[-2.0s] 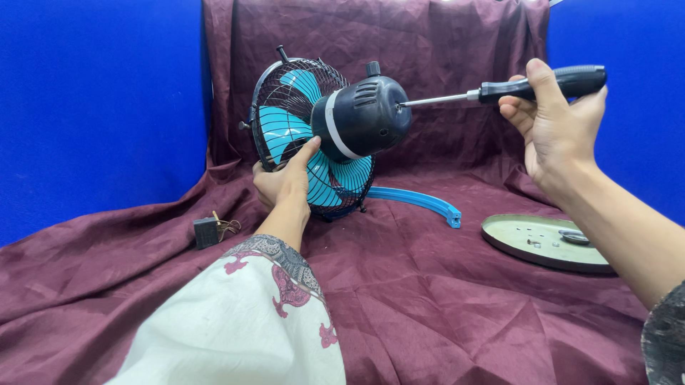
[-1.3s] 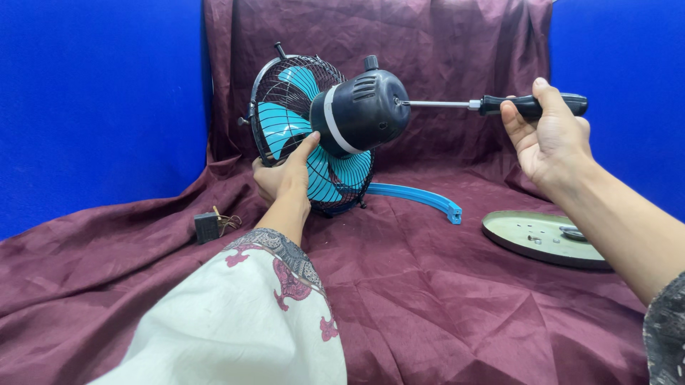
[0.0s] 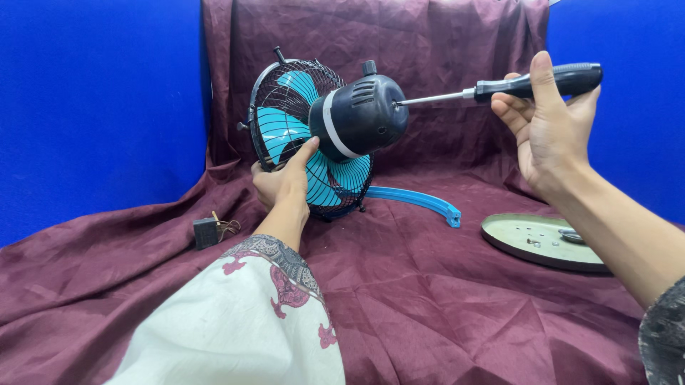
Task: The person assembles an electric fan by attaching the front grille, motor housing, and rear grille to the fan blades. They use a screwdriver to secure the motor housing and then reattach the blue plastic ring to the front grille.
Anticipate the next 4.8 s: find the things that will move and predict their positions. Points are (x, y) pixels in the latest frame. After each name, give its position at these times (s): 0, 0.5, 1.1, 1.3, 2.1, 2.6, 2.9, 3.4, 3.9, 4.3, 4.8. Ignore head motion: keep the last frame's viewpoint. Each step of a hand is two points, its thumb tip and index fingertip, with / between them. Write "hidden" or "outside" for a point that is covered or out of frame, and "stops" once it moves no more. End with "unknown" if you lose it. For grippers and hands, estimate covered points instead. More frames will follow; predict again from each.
black-handled screwdriver: (504, 90) (509, 76) (503, 66) (504, 73) (514, 74) (512, 76) (513, 86) (509, 77) (511, 83) (512, 86) (512, 90)
right hand: (538, 61)/(557, 66) (529, 56)/(531, 58) (499, 67)/(508, 52) (489, 66)/(504, 63) (503, 66)/(513, 63) (509, 73)/(516, 67) (510, 66)/(509, 69) (513, 76)/(515, 72) (510, 73)/(512, 74) (514, 70)/(511, 77) (504, 75)/(505, 81)

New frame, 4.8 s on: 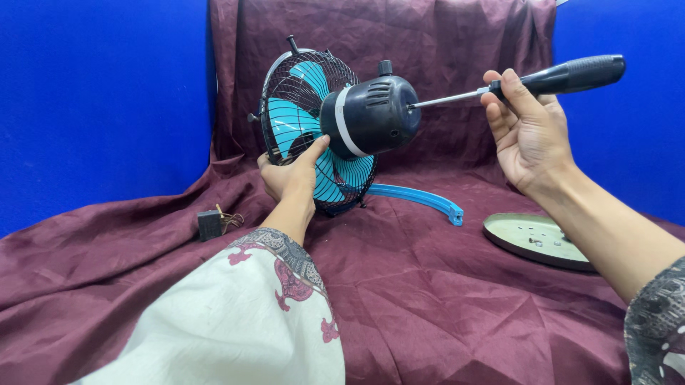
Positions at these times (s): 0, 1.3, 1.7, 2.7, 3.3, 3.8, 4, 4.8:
black fan head with turquoise blades: (333, 125) (340, 126) (338, 126) (344, 130) (368, 142) (367, 145) stops
black-handled screwdriver: (520, 87) (531, 76) (529, 74) (517, 124) (488, 219) (498, 247) stops
curved blue plastic bracket: (413, 195) (413, 195) (413, 195) (413, 195) (413, 195) (413, 195) (437, 190) (425, 151)
left hand: (326, 140)/(281, 149) (332, 141)/(285, 148) (331, 143)/(287, 149) (335, 146)/(285, 132) (354, 162)/(310, 129) (353, 170)/(307, 136) (354, 179)/(305, 138) (360, 170)/(325, 119)
right hand: (513, 71)/(513, 77) (527, 68)/(535, 71) (522, 75)/(532, 76) (505, 113)/(508, 125) (464, 215)/(482, 222) (450, 197)/(460, 192) (448, 206)/(455, 208) (467, 200)/(474, 214)

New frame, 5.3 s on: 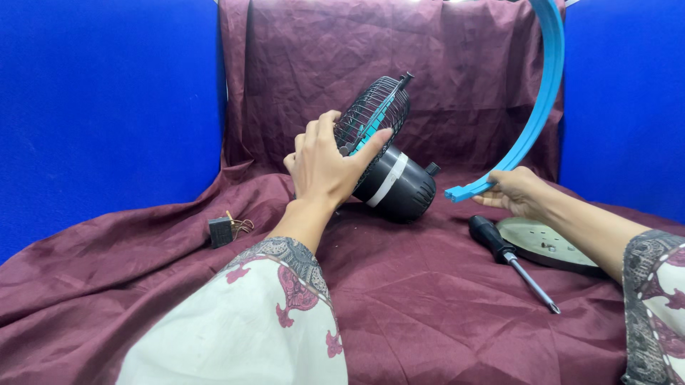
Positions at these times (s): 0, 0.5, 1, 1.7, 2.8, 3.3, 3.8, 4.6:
black fan head with turquoise blades: (377, 150) (377, 148) (371, 146) (354, 124) (374, 121) (371, 121) (363, 121) (352, 121)
curved blue plastic bracket: (551, 75) (624, 65) (563, 54) (557, 46) (527, 58) (514, 68) (473, 83) (456, 85)
left hand: (387, 144)/(337, 114) (387, 183)/(351, 105) (361, 175)/(330, 114) (352, 128)/(317, 91) (371, 99)/(341, 93) (368, 100)/(340, 95) (361, 100)/(330, 100) (346, 98)/(305, 99)
right hand: (487, 175)/(481, 181) (490, 176)/(495, 176) (494, 154)/(494, 159) (521, 130)/(517, 141) (493, 137)/(498, 143) (484, 145)/(489, 150) (440, 165)/(444, 168) (430, 171)/(438, 157)

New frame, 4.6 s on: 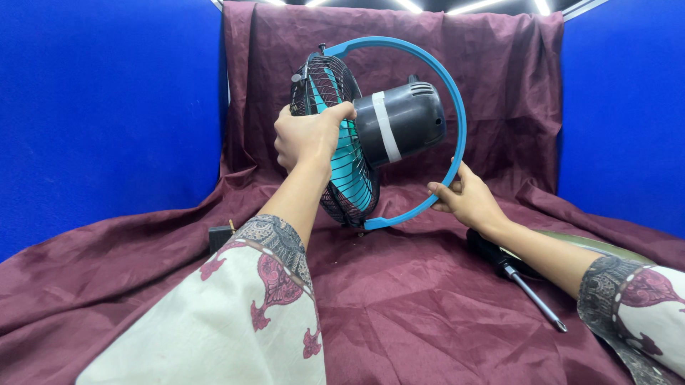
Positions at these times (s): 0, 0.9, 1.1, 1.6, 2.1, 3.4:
black fan head with turquoise blades: (355, 136) (413, 132) (416, 138) (416, 139) (394, 144) (336, 168)
curved blue plastic bracket: (461, 112) (491, 128) (496, 130) (497, 131) (486, 141) (437, 194)
left hand: (351, 114)/(310, 113) (433, 127)/(369, 82) (439, 132)/(379, 81) (447, 136)/(386, 81) (443, 188)/(403, 124) (377, 231)/(379, 225)
right hand: (432, 186)/(440, 172) (452, 196)/(457, 194) (459, 198)/(478, 181) (475, 140)/(460, 157) (469, 158)/(468, 175) (409, 237)/(405, 221)

